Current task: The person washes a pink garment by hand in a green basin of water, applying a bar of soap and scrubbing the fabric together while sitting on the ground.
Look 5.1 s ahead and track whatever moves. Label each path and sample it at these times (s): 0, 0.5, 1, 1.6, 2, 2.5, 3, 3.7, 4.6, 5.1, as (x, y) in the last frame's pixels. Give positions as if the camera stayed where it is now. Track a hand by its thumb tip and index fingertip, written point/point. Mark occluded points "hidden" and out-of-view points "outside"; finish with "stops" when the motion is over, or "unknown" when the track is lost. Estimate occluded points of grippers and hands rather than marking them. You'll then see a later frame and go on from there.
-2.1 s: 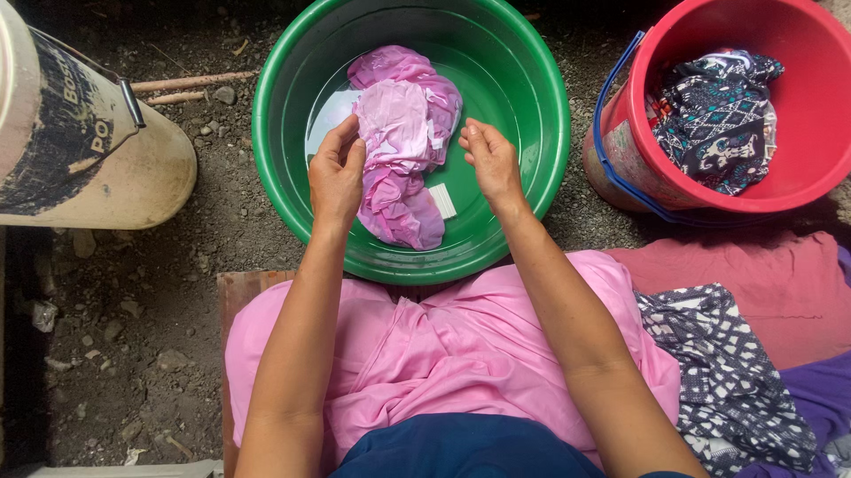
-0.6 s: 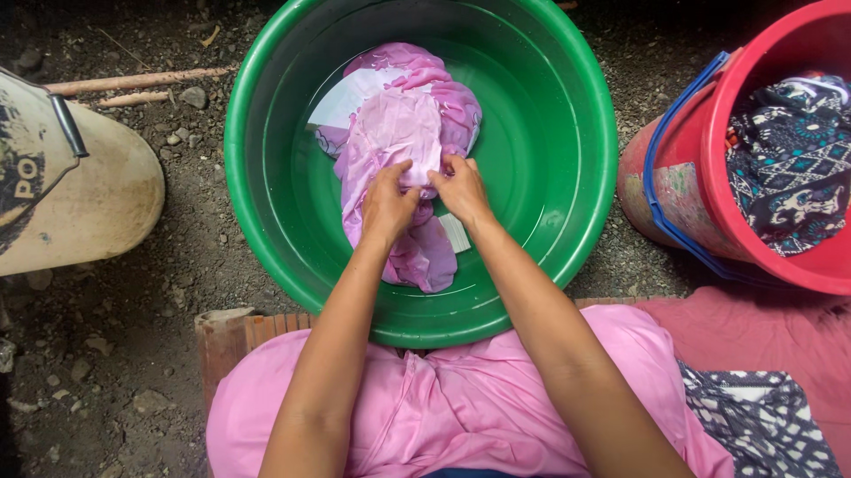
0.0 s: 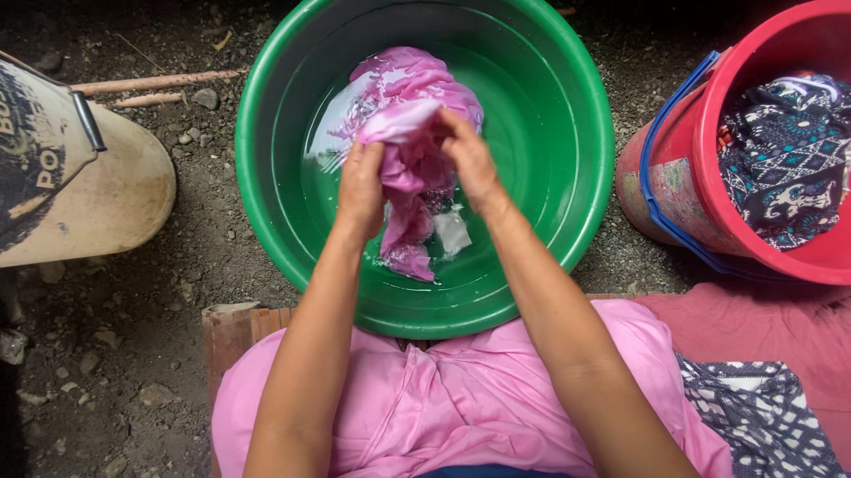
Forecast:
pink garment: (410, 146) (400, 152) (401, 163) (398, 162) (417, 173) (414, 179) (406, 183) (395, 192) (406, 192) (404, 196)
left hand: (379, 142)/(390, 125) (408, 182)/(416, 148) (371, 179)/(375, 174) (382, 182)/(392, 167) (390, 211)/(395, 184) (399, 228)/(387, 197) (404, 190)/(409, 176) (392, 166)/(407, 177) (392, 140)/(405, 119) (410, 173)/(413, 168)
right hand: (445, 143)/(439, 109) (419, 192)/(415, 167) (429, 186)/(430, 115) (418, 196)/(428, 119) (459, 157)/(446, 125) (436, 174)/(422, 141) (426, 177)/(434, 155) (437, 164)/(423, 132) (453, 125)/(449, 92) (405, 117)/(387, 106)

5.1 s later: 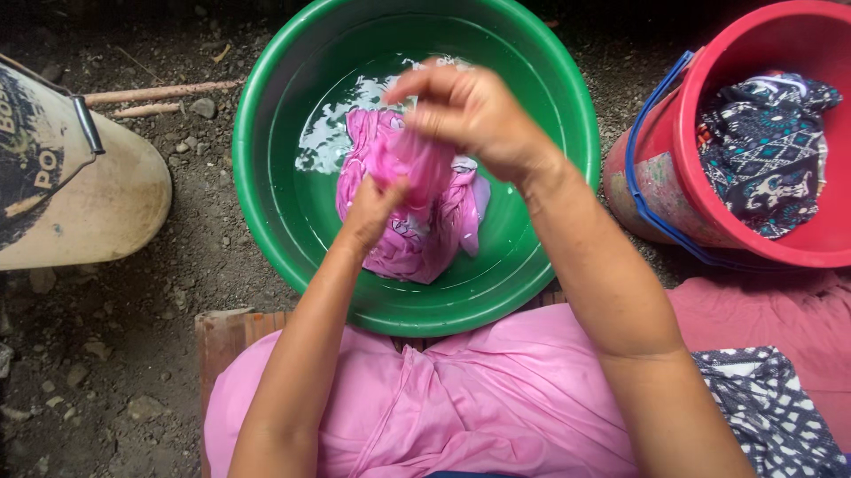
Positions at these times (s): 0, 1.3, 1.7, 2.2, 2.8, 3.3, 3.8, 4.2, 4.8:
pink garment: (410, 193) (423, 198) (421, 207) (430, 211) (430, 203) (427, 216) (423, 210) (432, 213) (439, 220)
small white soap sliver: hidden hidden hidden (439, 103) (435, 118) (412, 161) (441, 153) (462, 147) (579, 170)
left hand: (413, 175)/(416, 172) (404, 153)/(404, 145) (408, 162)/(393, 146) (409, 165)/(396, 145) (418, 166)/(422, 158) (418, 180)/(416, 170) (371, 150)/(389, 162) (408, 176)/(405, 162) (456, 181)/(461, 179)
right hand: (414, 112)/(396, 103) (483, 117)/(472, 109) (447, 103)/(452, 93) (439, 103)/(443, 95) (444, 111)/(442, 114) (423, 156)/(418, 147) (470, 118)/(468, 148) (464, 151)/(457, 136) (465, 156)/(459, 142)

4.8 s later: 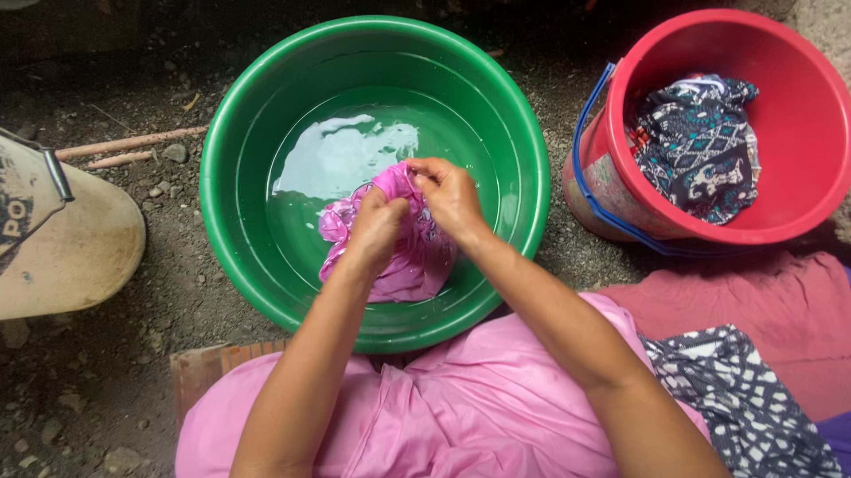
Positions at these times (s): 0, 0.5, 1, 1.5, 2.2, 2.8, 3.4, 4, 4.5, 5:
pink garment: (402, 239) (451, 229) (492, 230) (503, 235) (405, 235) (409, 232) (428, 229) (409, 236) (405, 188) (397, 232)
small white soap sliver: (519, 181) (643, 196) (764, 273) outside hidden hidden hidden hidden hidden hidden
left hand: (412, 201)/(417, 199) (579, 175)/(549, 211) (635, 230)/(618, 231) (547, 185)/(546, 184) (350, 176)/(379, 176) (329, 149)/(339, 157) (360, 193)/(374, 198) (375, 182)/(393, 200) (368, 183)/(385, 200) (368, 211)/(366, 219)
right hand: (419, 178)/(413, 165) (629, 176)/(623, 168) (815, 322)/(814, 319) (591, 192)/(600, 175) (348, 170)/(354, 162) (369, 195)/(376, 193) (365, 200)/(372, 201) (365, 152)/(376, 172) (430, 93)/(412, 110) (412, 162)/(434, 142)

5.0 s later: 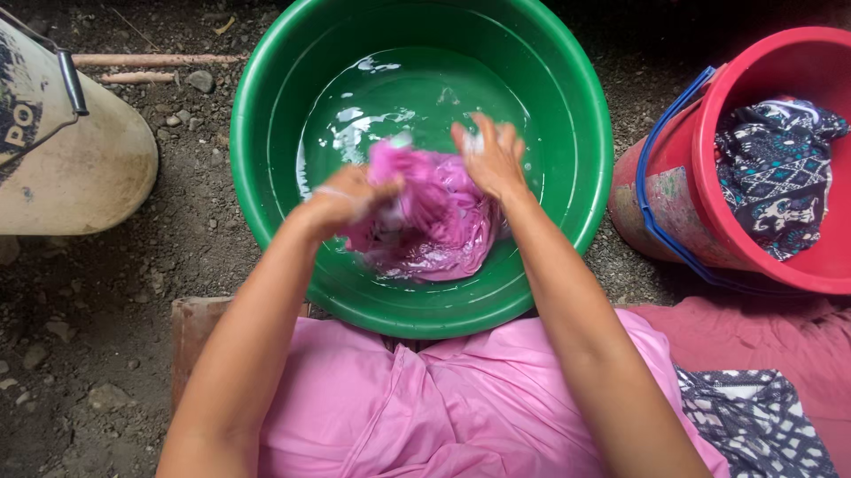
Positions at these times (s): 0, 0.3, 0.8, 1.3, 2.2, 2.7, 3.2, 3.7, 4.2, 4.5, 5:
pink garment: (428, 212) (404, 162) (413, 177) (388, 170) (367, 182) (388, 177) (401, 187) (414, 158) (423, 194) (418, 190) (426, 202)
ridged white soap bar: hidden hidden hidden hidden (403, 139) (449, 164) (501, 153) (417, 167) (440, 160) (464, 176) (473, 184)
left hand: (401, 184)/(395, 193) (407, 93)/(405, 121) (419, 174)/(389, 194) (385, 188)/(386, 186) (400, 152)/(424, 139) (397, 137)/(421, 146) (378, 194)/(385, 203) (399, 140)/(417, 147) (415, 135)/(442, 148) (384, 129)/(413, 140) (408, 166)/(424, 177)
right hand: (453, 138)/(480, 120) (434, 179)/(422, 169) (454, 240)/(451, 223) (389, 272)/(402, 260) (405, 133)/(403, 124) (465, 107)/(442, 131) (487, 102)/(479, 110) (411, 157)/(422, 145) (454, 139)/(434, 133) (458, 131)/(434, 120) (427, 117)/(423, 121)

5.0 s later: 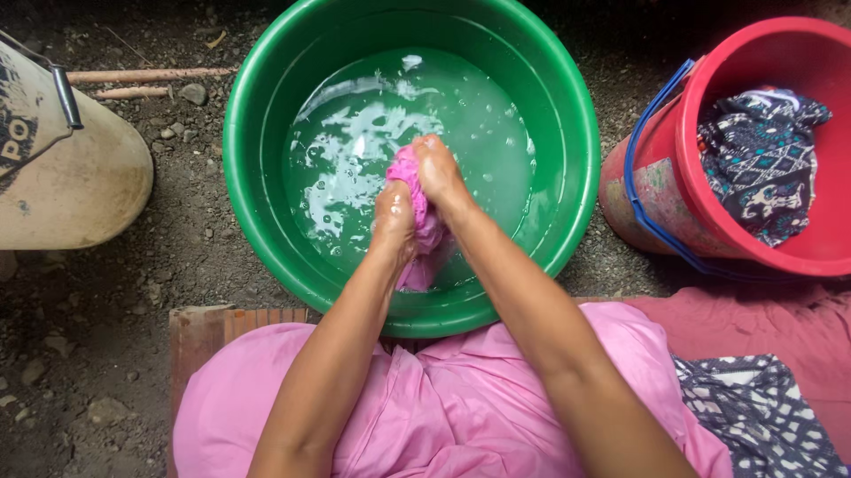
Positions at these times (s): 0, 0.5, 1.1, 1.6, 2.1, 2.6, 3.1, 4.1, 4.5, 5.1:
pink garment: (418, 210) (412, 167) (422, 205) (415, 210) (403, 207) (408, 187) (422, 183) (416, 186) (399, 188) (429, 192)
ridged white soap bar: (463, 190) (470, 195) (494, 193) (492, 176) (427, 199) (492, 182) hidden hidden hidden hidden
left hand: (398, 175)/(415, 184) (359, 144)/(394, 143) (384, 171)/(372, 173) (388, 199)/(395, 199) (367, 163)/(369, 134) (328, 167)/(367, 171) (396, 161)/(425, 157) (409, 165)/(419, 161) (365, 137)/(387, 143) (403, 160)/(416, 162)
right hand: (415, 126)/(412, 130) (456, 160)/(443, 149) (474, 168)/(475, 160) (491, 150)/(470, 128) (415, 198)/(426, 188) (488, 139)/(498, 130) (418, 143)/(402, 143) (428, 151)/(426, 155) (450, 161)/(445, 153) (419, 168)/(418, 157)

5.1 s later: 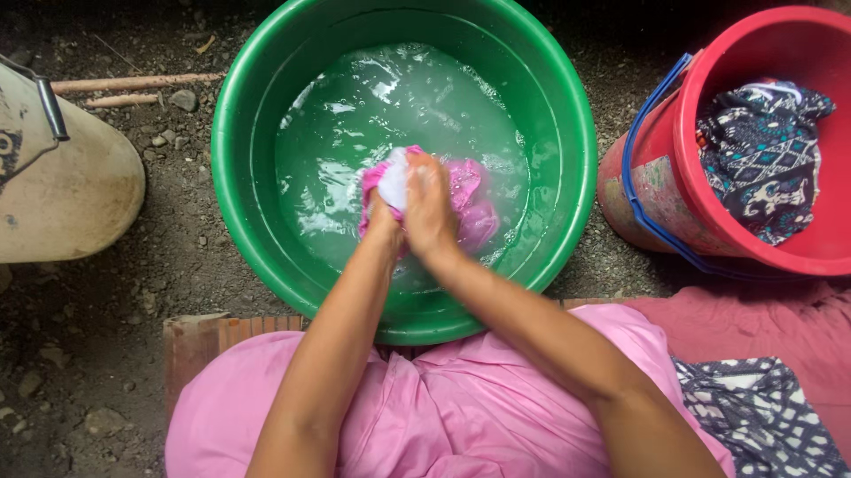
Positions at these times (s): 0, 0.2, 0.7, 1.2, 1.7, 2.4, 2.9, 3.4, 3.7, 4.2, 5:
pink garment: (425, 197) (407, 203) (383, 151) (384, 163) (394, 193) (381, 185) (430, 185) (420, 217) (450, 199) (593, 208) (606, 203)
ridged white soap bar: hidden hidden (447, 188) (419, 149) (437, 159) (480, 184) (505, 198) (532, 162) (576, 163) (760, 212) outside
left hand: (399, 164)/(412, 166) (396, 158)/(414, 163) (368, 113)/(381, 115) (405, 144)/(421, 143) (398, 165)/(414, 155) (414, 159)/(420, 154) (439, 144)/(451, 149) (410, 204)/(409, 213) (494, 168)/(492, 180) (675, 204)/(669, 210) (662, 198)/(661, 181)
right hand: (414, 173)/(413, 162) (430, 154)/(413, 150) (425, 198)/(417, 166) (407, 149)/(417, 125) (443, 115)/(433, 120) (421, 164)/(418, 159) (505, 152)/(518, 157) (545, 150)/(546, 143) (591, 159)/(597, 151) (746, 197)/(741, 181) outside

